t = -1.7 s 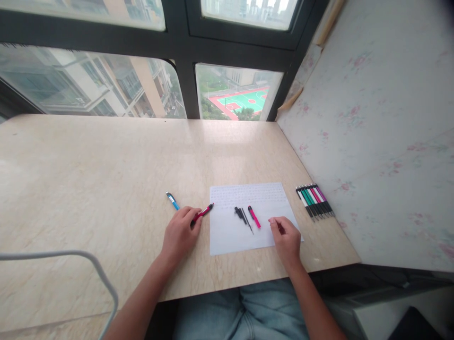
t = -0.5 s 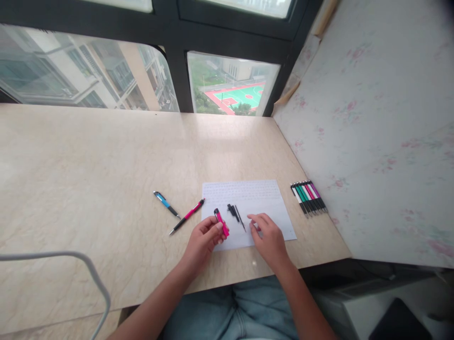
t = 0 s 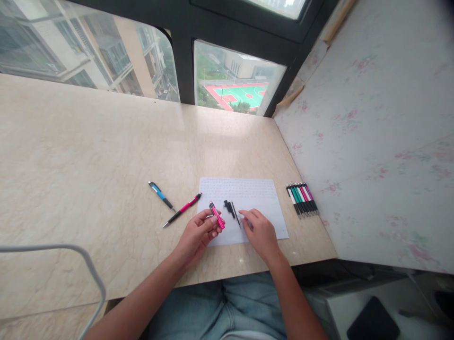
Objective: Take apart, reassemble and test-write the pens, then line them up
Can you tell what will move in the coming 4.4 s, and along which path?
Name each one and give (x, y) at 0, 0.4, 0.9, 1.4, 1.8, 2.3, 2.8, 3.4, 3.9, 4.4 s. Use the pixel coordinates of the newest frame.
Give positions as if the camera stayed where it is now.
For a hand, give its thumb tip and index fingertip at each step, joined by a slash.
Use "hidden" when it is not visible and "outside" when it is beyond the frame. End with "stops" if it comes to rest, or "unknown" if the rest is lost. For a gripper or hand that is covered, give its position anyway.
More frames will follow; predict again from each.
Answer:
pink pen barrel with clip: (217, 216) (218, 217) (219, 220) (219, 219) (212, 213) (207, 209) (207, 209) (208, 211) (210, 214) (212, 215)
left hand: (219, 217)/(221, 214) (220, 218)/(220, 215) (223, 223)/(222, 220) (222, 222)/(222, 220) (215, 215)/(214, 214) (208, 211)/(208, 210) (208, 211)/(209, 210) (210, 213)/(210, 212) (212, 216)/(213, 215) (214, 217)/(214, 216)
right hand: (245, 220)/(239, 213) (244, 221)/(241, 222) (236, 225)/(235, 225) (234, 226)/(234, 227) (241, 222)/(239, 223) (227, 215)/(224, 213) (224, 217)/(222, 216) (228, 221)/(225, 219) (227, 223)/(224, 223) (231, 221)/(227, 223)

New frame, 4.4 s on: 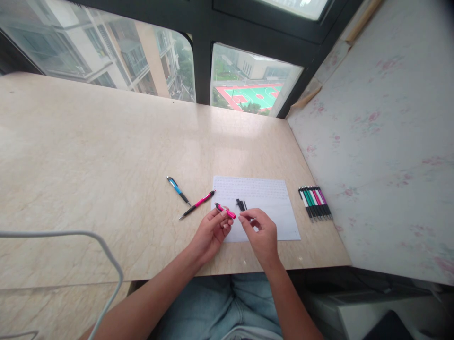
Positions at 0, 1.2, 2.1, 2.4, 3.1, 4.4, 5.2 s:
pink pen barrel with clip: (226, 211) (215, 203) (223, 209) (224, 209) (219, 207) (220, 207) (223, 211)
thin ink refill: (247, 209) (243, 218) (242, 218) (242, 219) (238, 214) (237, 214) (242, 220)
left hand: (228, 213)/(228, 211) (217, 205)/(217, 204) (226, 210)/(226, 210) (227, 212)/(228, 210) (224, 209)/(222, 207) (224, 209)/(222, 207) (227, 213)/(227, 210)
right hand: (244, 217)/(240, 219) (258, 223)/(253, 224) (255, 223)/(250, 224) (252, 224)/(248, 226) (255, 219)/(251, 211) (256, 218)/(256, 217) (248, 220)/(250, 209)

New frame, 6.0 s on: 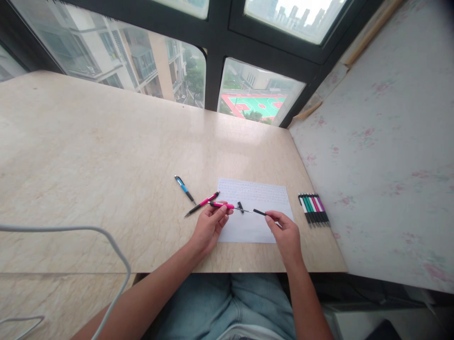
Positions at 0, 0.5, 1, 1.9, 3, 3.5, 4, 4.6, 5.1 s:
pink pen barrel with clip: (222, 205) (223, 206) (224, 207) (225, 208) (228, 212) (229, 213) stops
black pen tube: (260, 212) (256, 213) (256, 213) (253, 214) (248, 218) (248, 218) stops
left hand: (227, 207)/(226, 204) (227, 208)/(226, 205) (228, 209)/(227, 206) (231, 210)/(228, 206) (234, 215)/(232, 212) (236, 216)/(234, 213) (238, 217)/(235, 215) stops
right hand: (267, 218)/(265, 215) (263, 218)/(260, 216) (264, 218)/(262, 216) (263, 217)/(259, 216) (255, 220)/(253, 222) (256, 221)/(254, 217) (255, 222)/(254, 225) stops

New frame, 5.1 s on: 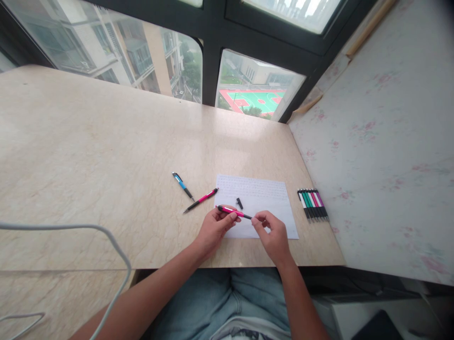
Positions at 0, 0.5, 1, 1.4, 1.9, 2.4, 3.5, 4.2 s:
pink pen barrel with clip: (230, 211) (229, 210) (222, 205) (223, 205) (226, 208) stops
black pen tube: (248, 217) (249, 216) (242, 209) (243, 208) (243, 211) hidden hidden hidden
black rubber grip sleeve: (240, 205) (240, 205) (241, 203) (260, 210) (251, 212) (245, 209) (246, 208) (247, 213)
small metal pen tip: (238, 199) (238, 199) (238, 199) (238, 199) (238, 199) (238, 199) (264, 210) (260, 215)
left hand: (237, 214)/(236, 212) (235, 212)/(234, 211) (228, 207)/(227, 205) (229, 206)/(227, 205) (233, 210)/(231, 207) (231, 210)/(229, 207) (231, 208)/(229, 206) (234, 211)/(232, 208)
right hand: (255, 219)/(254, 223) (261, 212)/(252, 219) (244, 208)/(242, 206) (266, 213)/(265, 210) (257, 215)/(256, 212) (253, 198)/(247, 201) (261, 214)/(259, 209) (255, 213)/(254, 219)

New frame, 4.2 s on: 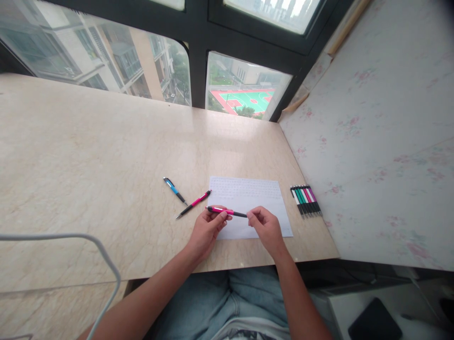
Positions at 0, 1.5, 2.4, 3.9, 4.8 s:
pink pen barrel with clip: (221, 210) (222, 213) (221, 210) (268, 204) (275, 204)
black rubber grip sleeve: (240, 214) (242, 217) (239, 216) (255, 218) (262, 216)
small metal pen tip: (249, 216) (252, 219) (248, 219) (251, 224) (260, 220)
left hand: (227, 213)/(225, 210) (230, 215)/(227, 212) (226, 213)/(224, 210) (232, 221)/(233, 219) (224, 223)/(232, 218)
right hand: (249, 214)/(248, 219) (253, 215)/(248, 227) (249, 218)/(248, 229) (262, 212)/(278, 194) (271, 211)/(284, 196)

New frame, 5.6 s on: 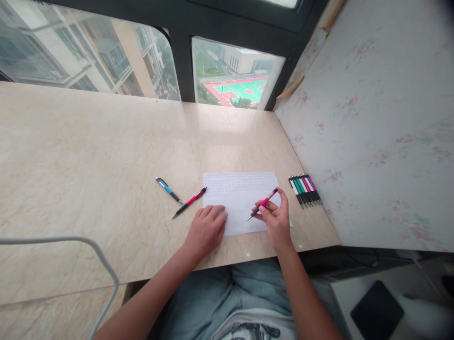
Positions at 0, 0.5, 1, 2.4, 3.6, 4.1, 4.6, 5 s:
pink pen barrel with clip: (269, 197) (267, 198) (267, 199) (256, 195) stops
black rubber grip sleeve: (255, 212) (254, 213) (253, 213) (240, 194) stops
small metal pen tip: (249, 219) (249, 220) (248, 220) (235, 194) stops
right hand: (262, 207)/(277, 189) (261, 207)/(274, 190) (260, 207)/(275, 191) (237, 187)/(236, 197) stops

